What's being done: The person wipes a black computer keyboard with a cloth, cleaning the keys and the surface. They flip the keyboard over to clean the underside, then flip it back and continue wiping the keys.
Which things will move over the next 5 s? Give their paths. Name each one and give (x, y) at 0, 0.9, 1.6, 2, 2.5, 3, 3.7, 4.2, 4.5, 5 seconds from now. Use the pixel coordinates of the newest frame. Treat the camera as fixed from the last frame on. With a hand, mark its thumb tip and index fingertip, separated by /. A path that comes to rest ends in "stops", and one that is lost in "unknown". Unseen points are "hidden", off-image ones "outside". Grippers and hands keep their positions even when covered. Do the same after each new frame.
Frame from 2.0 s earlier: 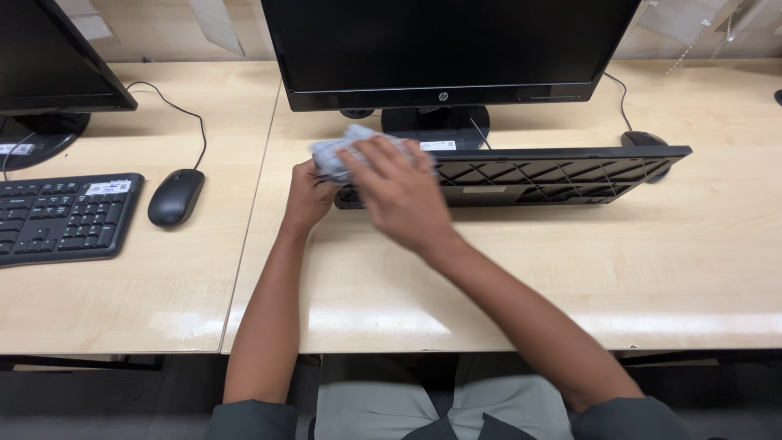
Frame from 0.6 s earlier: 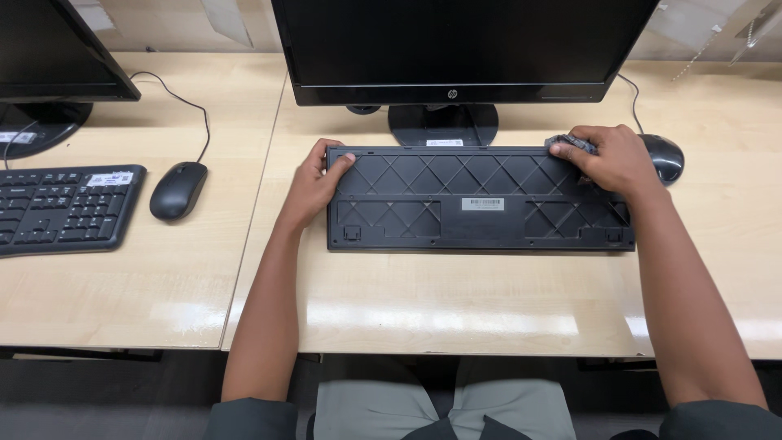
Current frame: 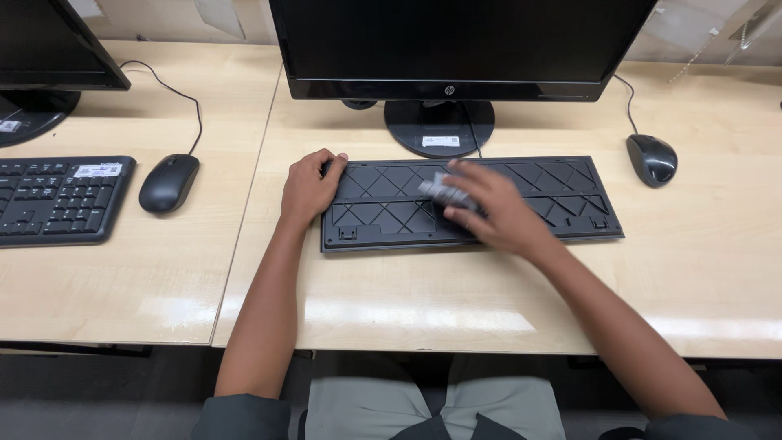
grey checked cloth: (447, 192) (438, 166) (392, 178) (369, 176) (331, 191) (328, 167) (348, 184) (333, 186) (327, 210) (355, 199)
left hand: (345, 156)/(338, 172) (343, 164)/(339, 171) (334, 165)/(333, 167) (331, 164)/(330, 165) (330, 165)/(332, 165) (310, 145)/(328, 164) (327, 165)/(333, 165) stops
right hand: (455, 214)/(447, 181) (436, 185)/(433, 165) (402, 188)/(388, 174) (377, 183)/(367, 169) (345, 200)/(329, 189) (340, 180)/(327, 162) (370, 194)/(348, 180) (357, 195)/(331, 183) (358, 211)/(321, 206) (372, 206)/(352, 188)

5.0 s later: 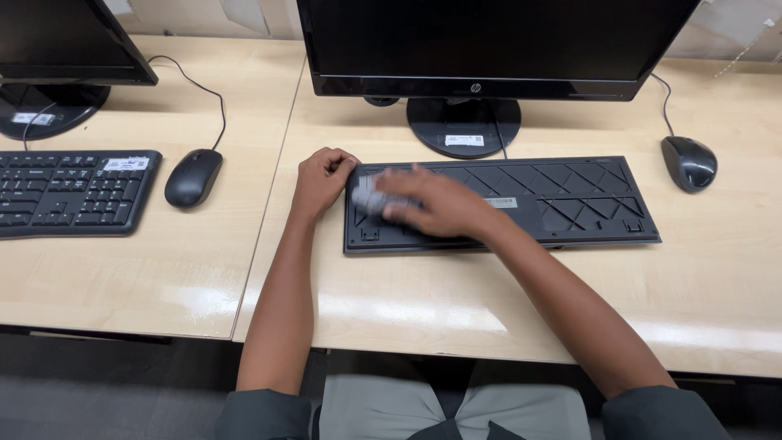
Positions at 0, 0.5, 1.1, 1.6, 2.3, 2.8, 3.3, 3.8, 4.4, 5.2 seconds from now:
grey checked cloth: (375, 198) (369, 199) (375, 178) (404, 171) (409, 170) (426, 191) (431, 195) (387, 202) (378, 202) (430, 232)
right hand: (392, 205)/(372, 186) (385, 201)/(369, 183) (388, 180)/(383, 165) (416, 173)/(411, 156) (421, 170)/(414, 153) (439, 187)/(428, 176) (443, 193)/(428, 190) (399, 198)/(391, 189) (394, 199)/(390, 193) (442, 234)/(428, 229)

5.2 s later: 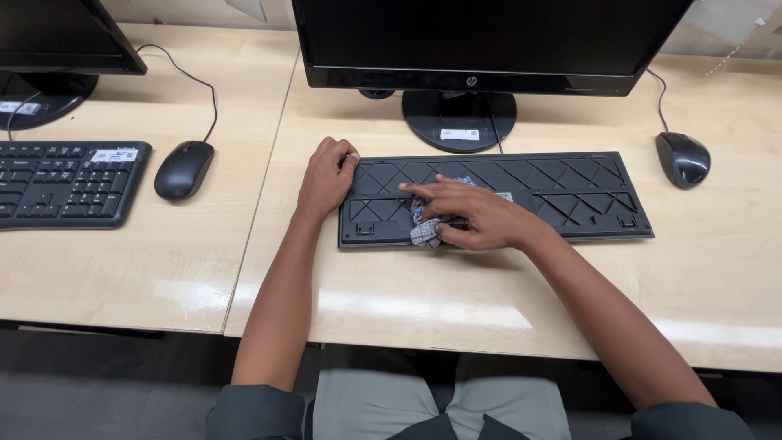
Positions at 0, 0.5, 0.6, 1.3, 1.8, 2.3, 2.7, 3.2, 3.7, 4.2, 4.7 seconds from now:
grey checked cloth: (426, 227) (421, 229) (418, 229) (434, 185) (403, 200) (401, 222) (382, 203) (371, 233) (450, 192) (453, 187) (468, 165)
right hand: (439, 229)/(424, 224) (436, 235)/(426, 232) (434, 235)/(425, 232) (438, 195)/(427, 188) (409, 205)/(408, 191) (414, 224)/(403, 214) (390, 205)/(383, 189) (381, 236)/(371, 224) (455, 199)/(451, 188) (460, 195)/(453, 186) (479, 178)/(476, 162)

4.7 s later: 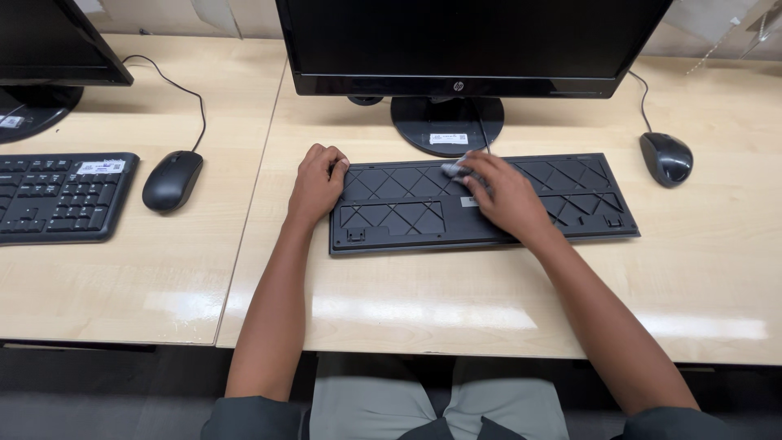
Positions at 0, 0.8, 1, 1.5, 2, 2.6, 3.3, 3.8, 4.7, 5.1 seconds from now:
black keyboard: (479, 204) (476, 206) (477, 203) (468, 205) (464, 205) (464, 204) (463, 206) (460, 208) stops
grey checked cloth: (456, 170) (463, 185) (473, 173) (469, 207) (470, 228) (479, 171) (495, 187) (504, 177) (512, 206) (512, 207)
left hand: (344, 162)/(343, 167) (424, 240)/(407, 163) (426, 273)/(425, 159) (418, 265)/(411, 162) (413, 266)/(406, 162) (443, 264)/(420, 162) (442, 261)/(425, 162) (461, 259)/(446, 160) stops
right hand: (467, 183)/(464, 167) (460, 197)/(457, 167) (476, 185)/(475, 159) (480, 214)/(456, 193) (486, 235)/(459, 220) (486, 180)/(472, 156) (501, 191)/(484, 175) (513, 183)/(503, 169) (508, 222)/(499, 211) (509, 219)/(503, 215)

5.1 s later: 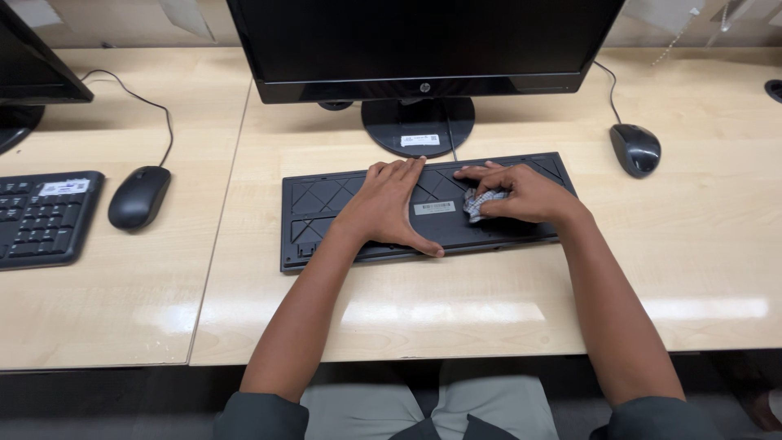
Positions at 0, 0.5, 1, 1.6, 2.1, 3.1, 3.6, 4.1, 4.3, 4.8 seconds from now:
grey checked cloth: (484, 203) (457, 184) (486, 162) (467, 177) (475, 173) (486, 165) (466, 175) (468, 179) (482, 176) (489, 181)
right hand: (481, 216)/(476, 211) (465, 186)/(453, 169) (488, 159)/(488, 140) (473, 183)/(464, 160) (478, 176)/(468, 153) (496, 178)/(485, 150) (474, 185)/(459, 161) (479, 192)/(460, 165) (477, 194)/(473, 157) (504, 196)/(493, 175)

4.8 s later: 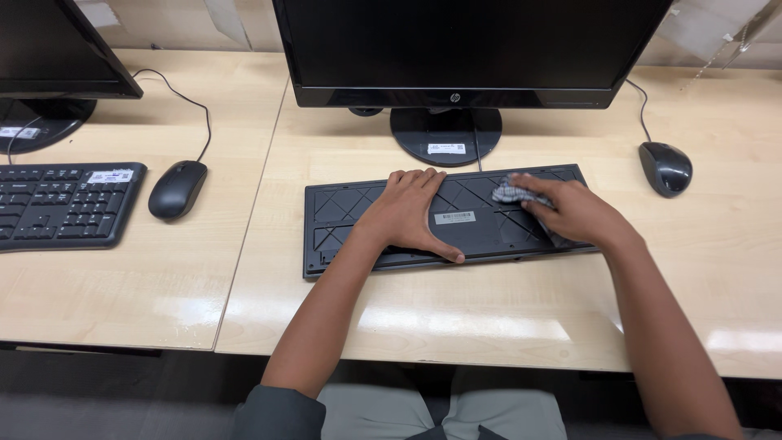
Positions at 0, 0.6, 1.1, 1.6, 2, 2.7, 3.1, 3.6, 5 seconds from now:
black keyboard: (452, 220) (451, 220) (452, 219) (451, 219) (452, 219) (451, 219) (451, 220) (442, 222) (432, 223)
grey checked cloth: (516, 193) (518, 207) (524, 225) (534, 217) (543, 220) (559, 221) (561, 223) (538, 224) (536, 178)
left hand: (452, 271)/(434, 176) (453, 272)/(435, 177) (453, 271)/(434, 175) (453, 270)/(435, 176) (453, 272)/(434, 175) (451, 270)/(433, 176) (452, 271)/(435, 175) (446, 273)/(430, 176) (437, 281)/(431, 181)
right hand: (531, 209)/(520, 188) (521, 216)/(514, 204) (524, 246)/(508, 231) (536, 230)/(525, 220) (534, 235)/(522, 219) (550, 237)/(540, 223) (553, 237)/(543, 220) (523, 230)/(507, 203) (539, 185)/(541, 157)

